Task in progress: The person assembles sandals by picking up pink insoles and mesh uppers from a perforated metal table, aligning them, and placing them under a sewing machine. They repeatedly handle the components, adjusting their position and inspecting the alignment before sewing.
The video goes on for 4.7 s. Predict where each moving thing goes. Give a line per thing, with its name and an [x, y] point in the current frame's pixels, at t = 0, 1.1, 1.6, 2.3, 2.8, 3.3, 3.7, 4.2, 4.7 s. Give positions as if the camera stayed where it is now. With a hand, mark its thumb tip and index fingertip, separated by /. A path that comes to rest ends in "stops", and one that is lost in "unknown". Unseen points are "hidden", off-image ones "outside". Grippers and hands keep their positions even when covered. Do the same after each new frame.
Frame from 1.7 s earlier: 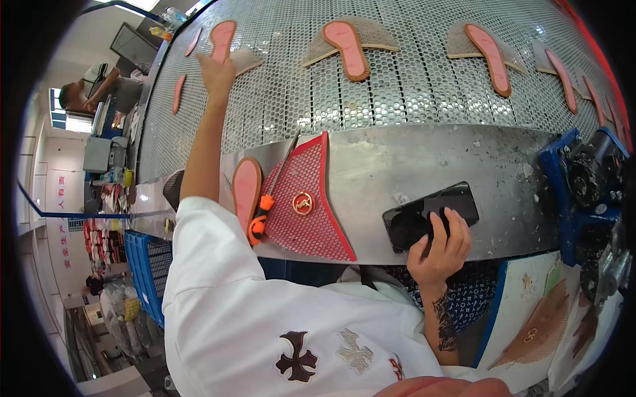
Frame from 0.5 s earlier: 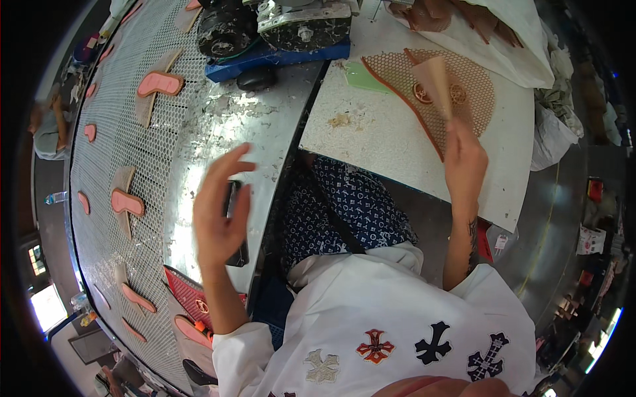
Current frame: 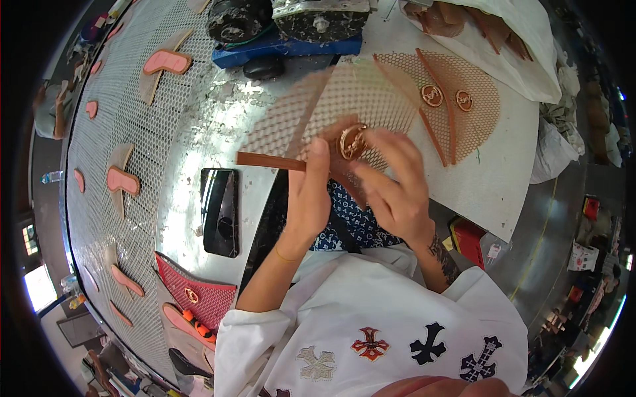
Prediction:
tan mesh upper with gold emblem: [333, 129] [456, 111] [344, 97] [285, 138] [232, 173] [329, 179] [329, 184] [331, 197] [300, 188]
left hand: [316, 137]/[348, 122] [399, 62]/[424, 69] [273, 86]/[302, 75] [330, 164]/[389, 178] [255, 195]/[300, 172] [317, 209]/[301, 183] [315, 215]/[303, 192] [317, 226]/[301, 196] [261, 226]/[240, 207]
right hand: [367, 182]/[361, 159] [510, 174]/[489, 156] [428, 102]/[426, 129] [461, 108]/[436, 130] [367, 163]/[351, 182] [344, 202]/[348, 155] [345, 208]/[350, 166] [342, 226]/[347, 182] [331, 192]/[336, 149]

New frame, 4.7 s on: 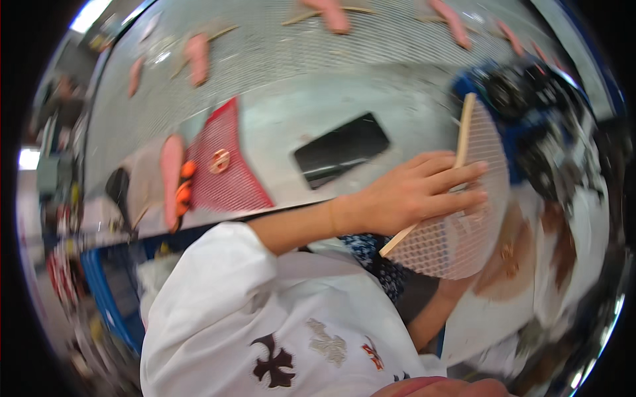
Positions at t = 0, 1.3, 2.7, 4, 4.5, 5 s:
tan mesh upper with gold emblem: [462, 213] [159, 97] [180, 77] stops
pink insole with brown rim: [135, 76] [141, 77] [154, 104] [167, 95] stops
left hand: [446, 208]/[481, 192] [150, 88]/[144, 86] [153, 124]/[142, 119] [519, 80]/[530, 68] [361, 216]/[373, 199] [406, 254]/[411, 250]
right hand: [469, 237]/[492, 221] [310, 178]/[323, 143] [326, 190]/[331, 155] [355, 244]/[351, 229] [355, 244]/[346, 227] [370, 223]/[365, 207]

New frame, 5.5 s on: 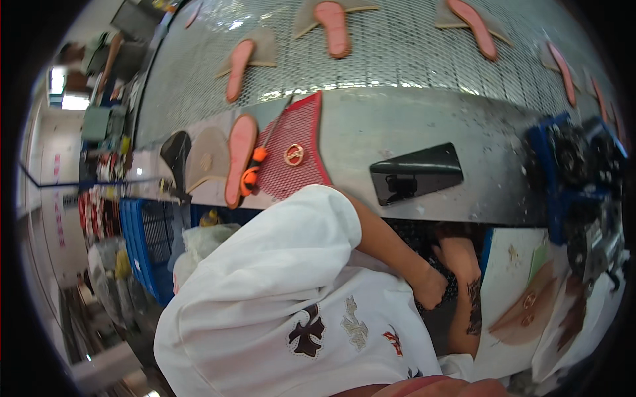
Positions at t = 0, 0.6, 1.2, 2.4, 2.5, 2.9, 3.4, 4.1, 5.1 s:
left hand: [421, 302]/[423, 298] [431, 294]/[433, 291] [438, 290]/[442, 287] [405, 295]/[403, 292] [405, 294]/[403, 291] [404, 288]/[403, 285] [405, 290]/[403, 287] [405, 291]/[402, 288] [410, 287]/[414, 284]
right hand: [436, 249]/[437, 233] [440, 247]/[441, 235] [447, 240]/[447, 230] [420, 240]/[421, 232] [416, 239]/[416, 232] [413, 239]/[414, 236] [411, 237]/[412, 232] [416, 238]/[416, 230] [413, 239]/[412, 236]

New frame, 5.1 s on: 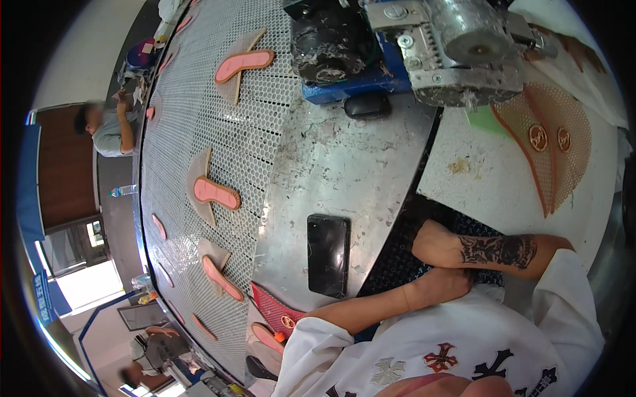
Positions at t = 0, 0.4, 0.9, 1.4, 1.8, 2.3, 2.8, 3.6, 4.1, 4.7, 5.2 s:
left hand: [461, 279]/[464, 270] [460, 282]/[460, 274] [459, 284]/[461, 276] [460, 283]/[466, 272] [461, 282]/[467, 271] [459, 281]/[463, 271] [460, 280]/[460, 275] [458, 285]/[456, 283] [460, 284]/[460, 278] [461, 282]/[461, 275] [469, 277]/[467, 273]
right hand: [423, 248]/[422, 244] [423, 251]/[424, 249] [416, 258]/[416, 256] [410, 262]/[410, 262] [409, 263]/[410, 263] [417, 253]/[419, 254] [422, 247]/[422, 246] [421, 247]/[419, 243] [426, 256]/[425, 252] [423, 252]/[423, 249] [431, 244]/[427, 239]

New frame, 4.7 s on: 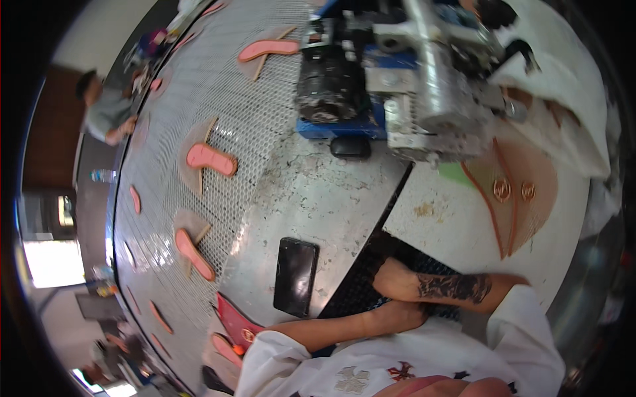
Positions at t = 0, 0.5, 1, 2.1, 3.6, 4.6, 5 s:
left hand: [416, 314]/[417, 308] [425, 310]/[423, 306] [425, 309]/[424, 304] [422, 310]/[420, 307] [421, 313]/[420, 310] [390, 221]/[402, 197] [377, 153]/[371, 141]
right hand: [383, 284]/[383, 281] [391, 277]/[388, 272] [391, 278]/[387, 269] [388, 269]/[383, 265] [394, 271]/[393, 267] [388, 279]/[390, 279] [373, 280]/[377, 279]

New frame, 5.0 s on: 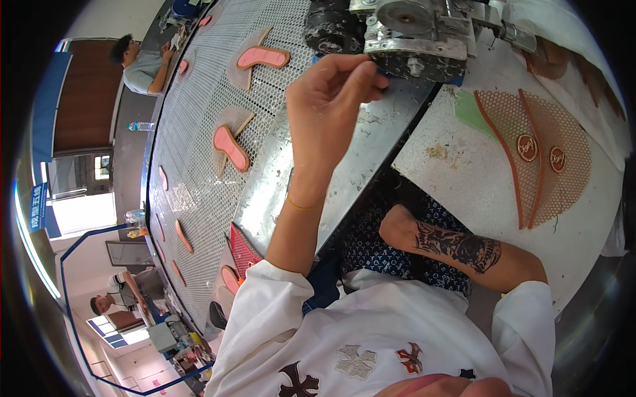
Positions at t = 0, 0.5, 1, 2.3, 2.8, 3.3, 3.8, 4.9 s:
left hand: [372, 67]/[371, 60] [344, 50]/[347, 44] [376, 70]/[376, 68] [365, 89]/[376, 86] [405, 101]/[410, 94] [469, 132]/[460, 131] [440, 115]/[435, 115] [413, 88]/[415, 91]
right hand: [389, 233]/[394, 234] [368, 239]/[372, 239] [385, 251]/[387, 253] [397, 238]/[394, 236] [399, 240]/[398, 236] [389, 241]/[392, 241] [386, 248]/[384, 244] [389, 259]/[384, 253]

